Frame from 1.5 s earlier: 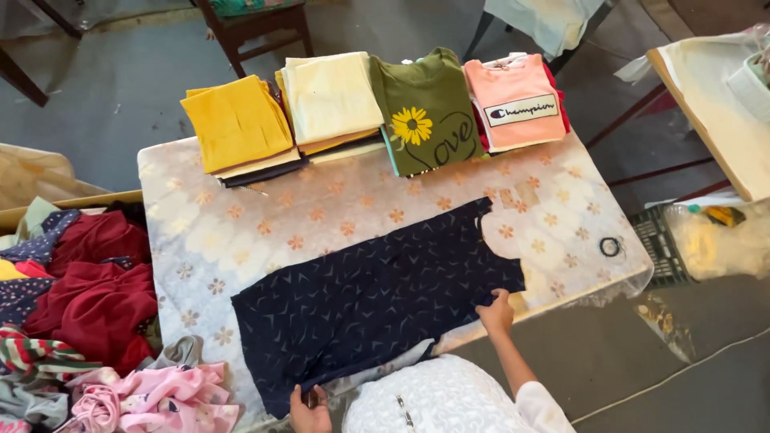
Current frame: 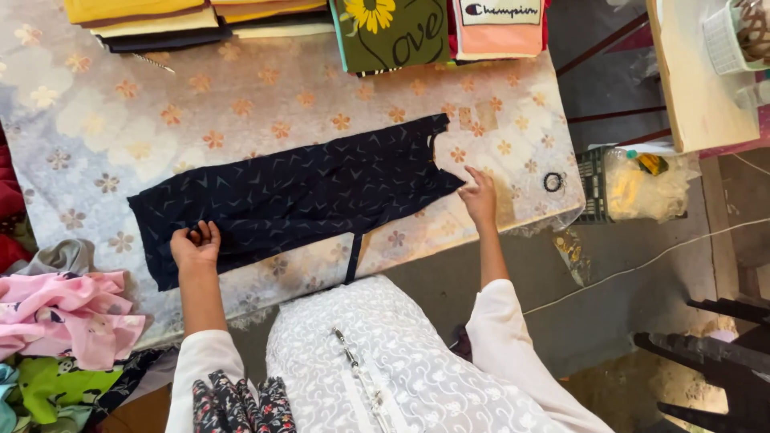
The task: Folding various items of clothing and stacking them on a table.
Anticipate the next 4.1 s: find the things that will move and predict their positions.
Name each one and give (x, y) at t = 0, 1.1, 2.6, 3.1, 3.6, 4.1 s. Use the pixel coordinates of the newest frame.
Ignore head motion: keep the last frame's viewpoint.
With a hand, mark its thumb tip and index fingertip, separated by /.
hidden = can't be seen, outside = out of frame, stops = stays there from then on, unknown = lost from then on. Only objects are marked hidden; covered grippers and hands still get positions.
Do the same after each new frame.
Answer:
navy chevron-print sleeveless top: (301, 198) (239, 178) (300, 179) (291, 183) (302, 185) (311, 184)
left hand: (186, 227)/(192, 231) (346, 264)/(345, 260) (302, 196)/(301, 176) (362, 204)/(362, 193) (363, 205)/(356, 194) (244, 235)/(241, 214)
right hand: (460, 191)/(469, 169) (265, 325)/(273, 207) (458, 188)/(457, 168) (442, 183)/(445, 163) (456, 190)/(463, 184) (459, 188)/(468, 184)

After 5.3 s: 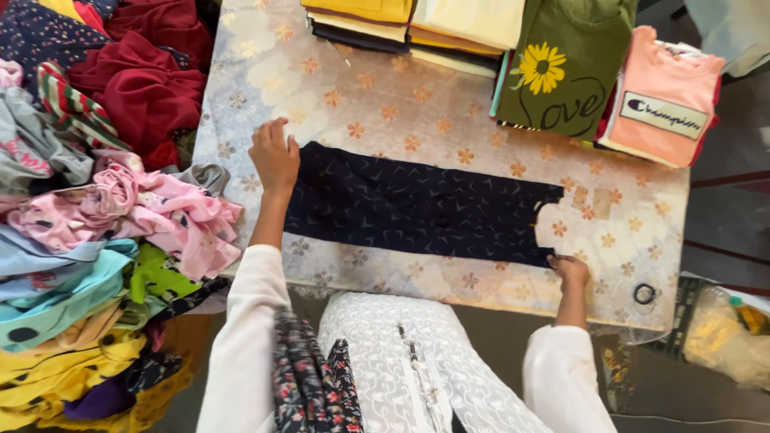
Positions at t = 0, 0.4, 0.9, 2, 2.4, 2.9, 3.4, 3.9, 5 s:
navy chevron-print sleeveless top: (415, 207) (410, 202) (416, 202) (419, 200) (416, 201) (419, 202) (438, 206) (461, 212) (457, 205)
left hand: (302, 145)/(300, 133) (326, 168)/(337, 153) (332, 141)/(319, 125) (313, 197)/(320, 167) (313, 169)/(308, 160) (309, 175)/(281, 153) (340, 186)/(329, 173) (369, 200)/(350, 190) (385, 202)/(384, 176)
right hand: (546, 255)/(553, 257) (549, 254)/(555, 255) (466, 210)/(468, 199) (395, 216)/(398, 198) (403, 197)/(408, 188) (392, 210)/(399, 184) (386, 200)/(394, 179) (421, 202)/(426, 187) (390, 203)/(403, 178)

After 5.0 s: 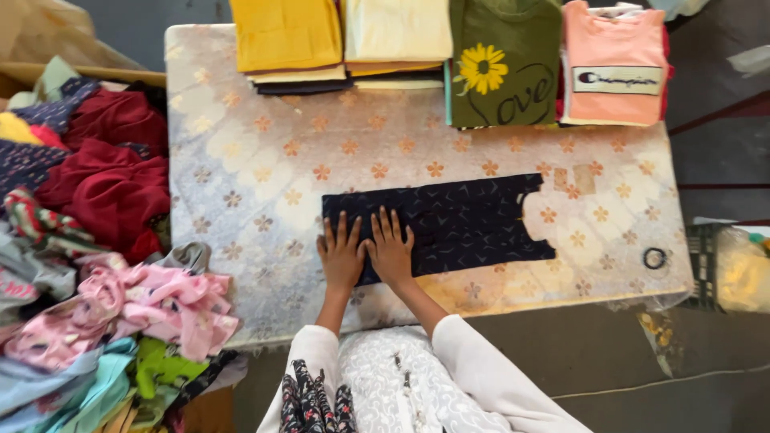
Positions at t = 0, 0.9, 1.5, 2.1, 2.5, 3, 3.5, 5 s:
navy chevron-print sleeveless top: (433, 227) (488, 220) (497, 221) (403, 214) (400, 243) (393, 242) (421, 263) (625, 70)
left hand: (363, 241)/(356, 217) (441, 242)/(425, 231) (490, 231)/(486, 209) (391, 276)/(414, 257) (363, 262)/(356, 252) (368, 238)/(357, 227) (406, 256)/(391, 229) (389, 216)/(384, 200)
right hand: (368, 242)/(374, 215) (532, 213)/(524, 205) (518, 210)/(507, 219) (481, 193)/(448, 186) (464, 236)/(459, 233) (415, 234)/(430, 234) (445, 258)/(442, 240) (567, 187)/(550, 196)

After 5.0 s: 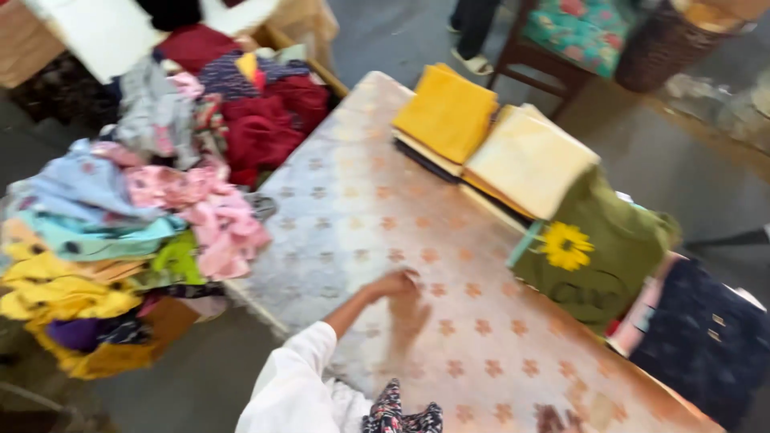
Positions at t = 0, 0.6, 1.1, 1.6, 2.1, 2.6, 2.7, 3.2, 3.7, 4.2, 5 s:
maroon garment: (259, 132) (261, 123) (373, 248) (403, 279) (391, 311) (406, 245) (425, 209) (383, 226) (368, 225) (360, 201) (129, 137)
left hand: (416, 286)/(422, 272) (270, 152)/(267, 148) (379, 354)/(390, 353) (381, 270)/(397, 239) (369, 295)/(370, 288) (326, 162)/(330, 155) (308, 120)/(313, 107) (279, 242)/(297, 219) (311, 253)/(322, 237) (269, 207)/(281, 188) (113, 120)/(99, 115)
right hand: (589, 397)/(567, 393) (439, 348)/(438, 346) (425, 324)/(417, 314) (444, 364)/(457, 344) (454, 344)/(459, 329) (573, 317)/(577, 318) (613, 316)/(613, 327) (420, 370)/(430, 358) (433, 297)/(439, 300) (455, 205)/(476, 188) (217, 251)/(215, 242)

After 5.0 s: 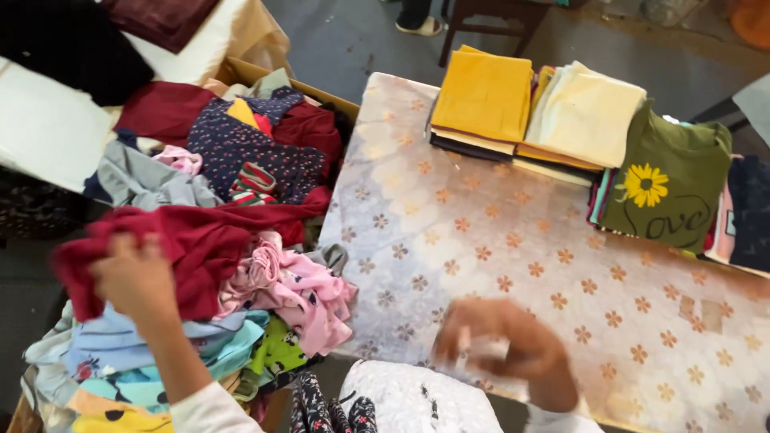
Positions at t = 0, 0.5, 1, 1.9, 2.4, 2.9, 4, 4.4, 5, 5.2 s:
maroon garment: (174, 250) (241, 235) stops
navy pants with pink dots: (253, 154) (240, 145) (233, 149) (489, 219) (533, 281) (551, 287) (509, 289) (543, 298) (490, 314) (493, 293)
left hand: (153, 239)/(130, 240) (316, 172)/(299, 162) (300, 173)/(288, 160) (520, 315)/(524, 315) (451, 250)/(459, 229) (389, 262)/(395, 250) (500, 284)/(500, 263) (497, 265)/(503, 257) (385, 354)/(397, 345) (394, 292)/(396, 282)

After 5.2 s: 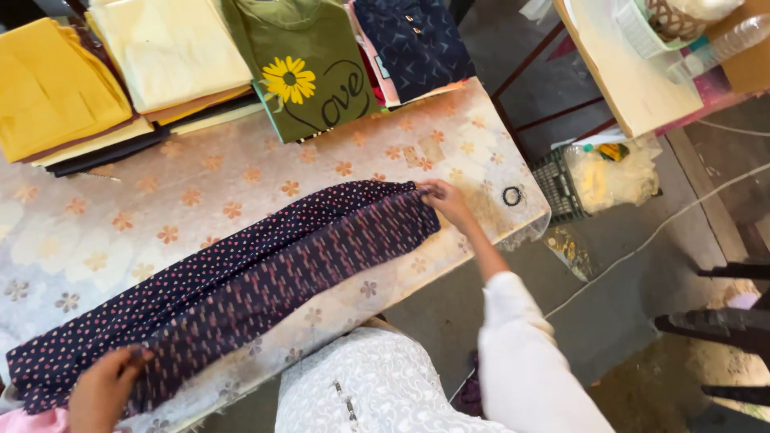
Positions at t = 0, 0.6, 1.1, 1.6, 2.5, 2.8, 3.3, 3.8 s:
navy pants with pink dots: (247, 283) (266, 279) (335, 241) (319, 234) (317, 233) (318, 230) (313, 225) (325, 225)
left hand: (147, 364)/(146, 351) (140, 342)/(130, 341) (157, 302)/(152, 304) (172, 292)/(149, 262) (144, 299)/(117, 269) (157, 308)/(112, 268) (163, 307)/(103, 293) (156, 299)/(132, 306)
right hand: (425, 205)/(419, 195) (431, 174)/(437, 171) (487, 145)/(499, 142) (371, 188)/(365, 175) (382, 170)/(382, 166) (379, 167)/(380, 165) (312, 242)/(310, 236) (280, 285)/(281, 280)

